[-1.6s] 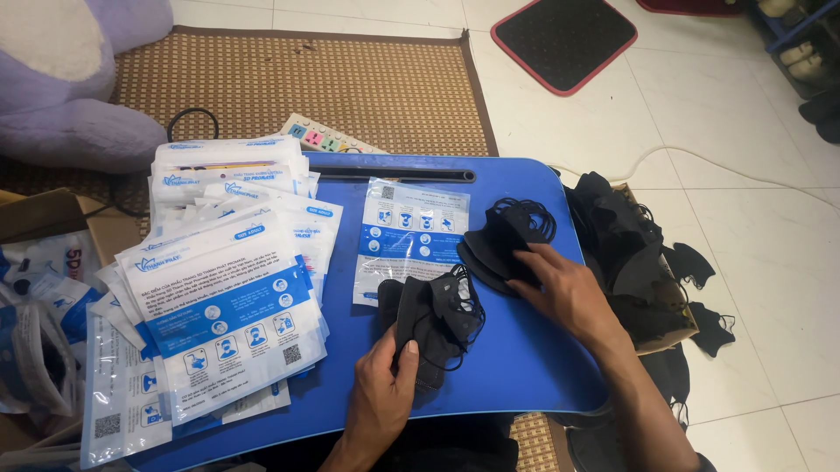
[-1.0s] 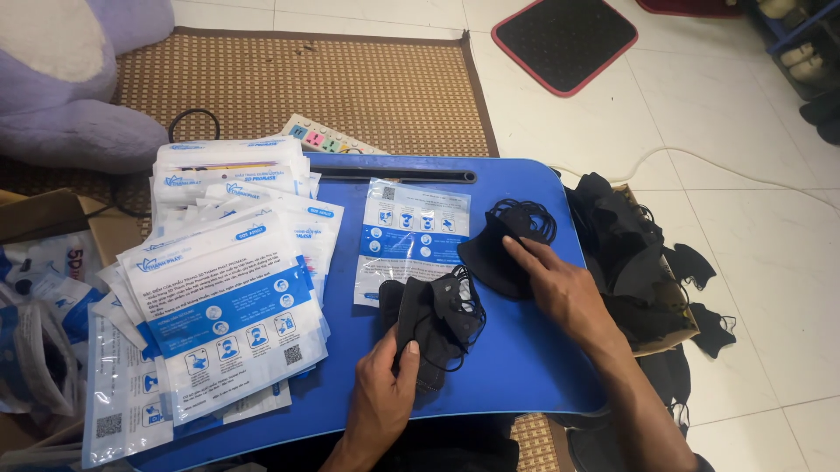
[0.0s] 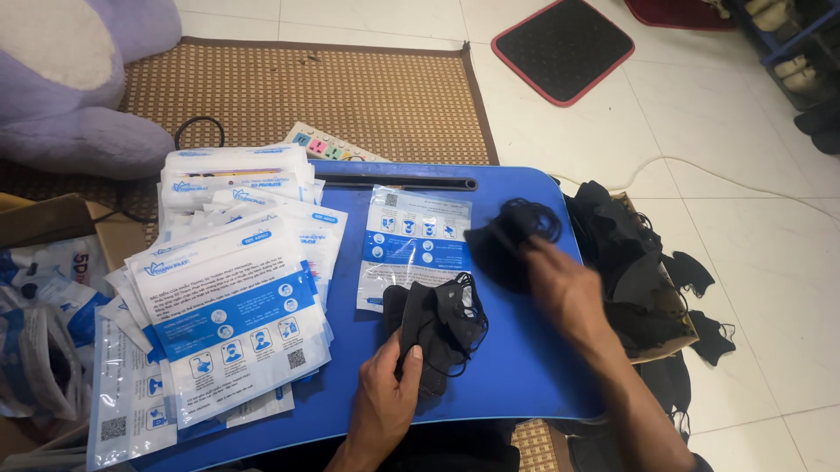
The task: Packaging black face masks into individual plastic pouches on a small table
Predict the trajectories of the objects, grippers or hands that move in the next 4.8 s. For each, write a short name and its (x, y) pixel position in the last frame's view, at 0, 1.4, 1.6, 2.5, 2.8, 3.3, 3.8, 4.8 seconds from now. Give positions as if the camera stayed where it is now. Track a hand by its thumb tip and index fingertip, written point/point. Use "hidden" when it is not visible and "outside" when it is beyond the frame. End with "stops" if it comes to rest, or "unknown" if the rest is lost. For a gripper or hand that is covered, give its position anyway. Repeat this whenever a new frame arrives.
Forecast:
stack of black face masks: (430, 328) (441, 285) (424, 313) (426, 293) (442, 292) (435, 307) (438, 337) (430, 319)
small stack of black face masks: (507, 249) (480, 348) (444, 309) (538, 246) hidden hidden hidden hidden
left hand: (416, 349)/(416, 321) (430, 322)/(410, 263) (431, 325)/(404, 272) (403, 314)/(423, 292) (428, 322)/(437, 285) (410, 307)/(384, 265) (396, 303)/(426, 282) (388, 306)/(389, 284)
right hand: (535, 266)/(529, 256) (517, 336)/(485, 308) (473, 315)/(453, 283) (558, 268)/(574, 250) (494, 306)/(493, 277) (439, 371)/(432, 321) (442, 376)/(442, 339) (444, 400)/(454, 318)

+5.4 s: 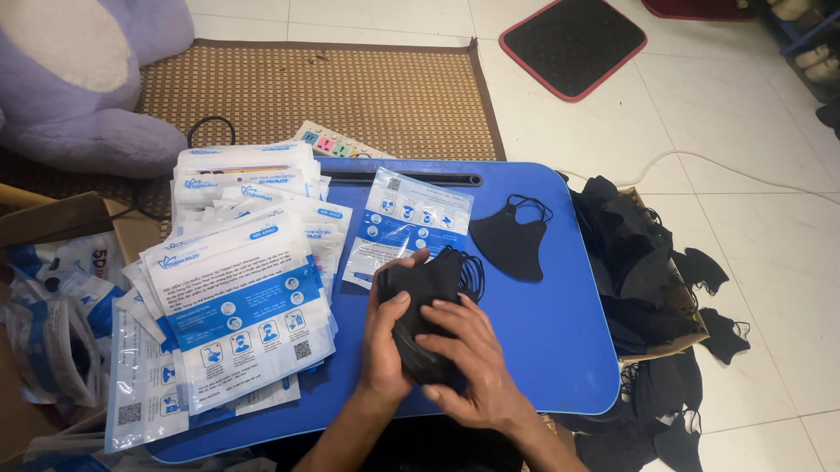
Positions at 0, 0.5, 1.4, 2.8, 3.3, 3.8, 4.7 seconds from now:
stack of black face masks: (425, 308) (439, 315) (495, 266) (490, 337) (493, 322) (502, 330) (483, 325)
blue and white plastic pouch: (408, 231) (408, 231) (408, 231) (408, 231) (408, 231) (422, 236) (429, 254)
left hand: (403, 298)/(411, 267) (412, 291)/(418, 270) (439, 319)/(446, 301) (490, 345)/(486, 317) (443, 295)/(437, 255) (359, 261)/(381, 243) (436, 306)/(431, 305)
right hand: (426, 398)/(418, 342) (448, 365)/(433, 333) (527, 288)/(524, 261) (548, 298)/(469, 287) (493, 325)/(488, 302) (507, 332)/(497, 307) (487, 329)/(485, 283)

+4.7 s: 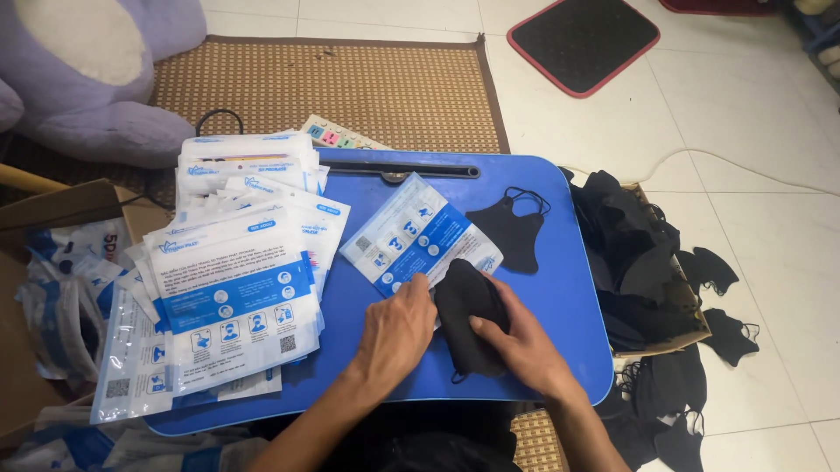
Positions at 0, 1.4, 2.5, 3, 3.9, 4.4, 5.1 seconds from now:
blue and white plastic pouch: (420, 244) (448, 281) (439, 288) outside hidden hidden hidden
blue and white plastic pouch: (236, 296) (236, 296) (236, 296) (236, 296) (247, 299) (259, 294) (400, 219)
left hand: (426, 296)/(421, 295) (466, 348)/(484, 329) (429, 338)/(426, 311) (475, 376)/(475, 358) (469, 375)/(460, 372) (473, 375)/(471, 358) (476, 377)/(475, 359)
right hand: (473, 319)/(474, 273) (465, 322)/(456, 307) (458, 323)/(461, 303) (269, 452)/(256, 373) (339, 314)/(324, 282) (361, 330)/(335, 294) (481, 189)/(486, 202)

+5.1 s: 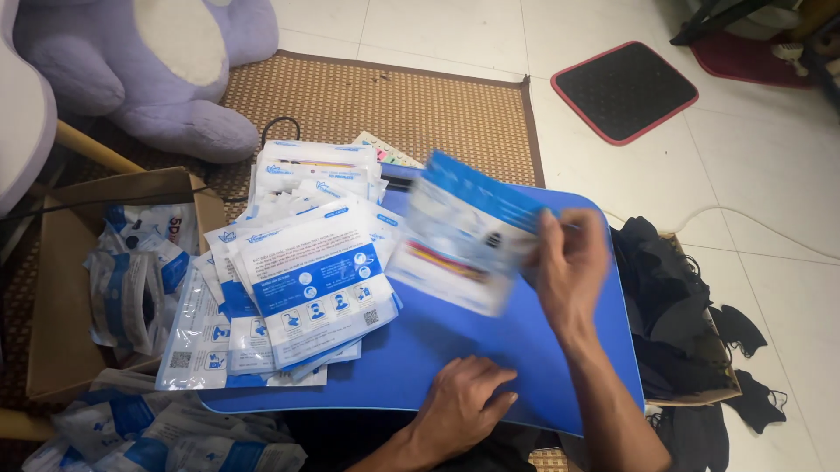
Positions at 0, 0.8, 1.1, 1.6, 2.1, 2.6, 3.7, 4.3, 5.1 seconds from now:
blue and white plastic pouch: (465, 233) (469, 269) (473, 264) (470, 249) stops
bunch of black face masks: hidden hidden hidden hidden (648, 243) (574, 251) (561, 268) stops
bunch of black face masks: hidden hidden hidden hidden hidden hidden (695, 248) (631, 214) (573, 236)
right hand: (547, 216)/(549, 228) (485, 264)/(483, 249) (501, 320)/(489, 293) (624, 304)/(628, 282) (630, 273)/(643, 245) (564, 299)/(566, 277) (701, 253)/(716, 261) (643, 219)/(639, 212) (623, 228)/(623, 212)

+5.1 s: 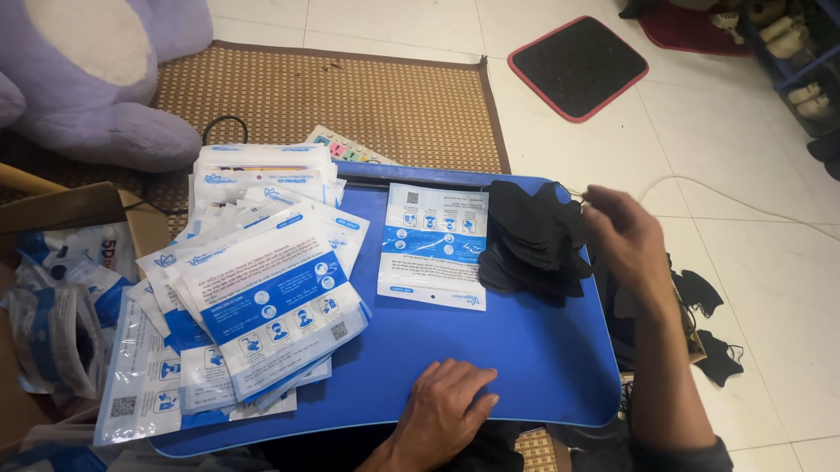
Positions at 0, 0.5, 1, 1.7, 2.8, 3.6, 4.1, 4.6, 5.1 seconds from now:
bunch of black face masks: (535, 226) (526, 225) (526, 226) (526, 224) (529, 224) (529, 225) (529, 233) (540, 259) (537, 259)
right hand: (584, 214)/(582, 197) (515, 244)/(519, 212) (516, 229)/(520, 207) (517, 234)/(521, 215) (533, 237)/(522, 219) (528, 234)/(524, 214) (507, 214)/(519, 218) (521, 259)/(528, 240) (527, 260)/(527, 238)

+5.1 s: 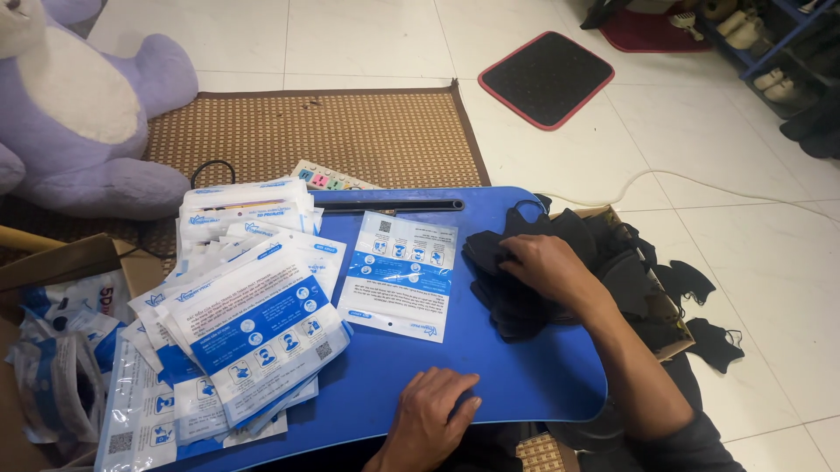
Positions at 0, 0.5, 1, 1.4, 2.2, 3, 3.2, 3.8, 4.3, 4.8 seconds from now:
thin stack of black face masks: hidden hidden hidden hidden hidden hidden (501, 245) (569, 189) (459, 298) (436, 316)
left hand: (478, 396)/(476, 379) (478, 396)/(477, 378) (478, 395)/(476, 377) (478, 396)/(476, 378) (479, 395)/(478, 378) (478, 396)/(477, 379) (479, 397)/(477, 380) (479, 396)/(478, 379) (465, 384)/(453, 331) (433, 362)/(427, 323)
right hand: (504, 267)/(502, 246) (500, 267)/(499, 259) (519, 255)/(502, 250) (494, 274)/(499, 253) (508, 272)/(508, 266) (507, 264)/(509, 261) (507, 245)/(513, 245) (608, 196)/(600, 213) (491, 323)/(486, 326) (459, 345)/(470, 333)

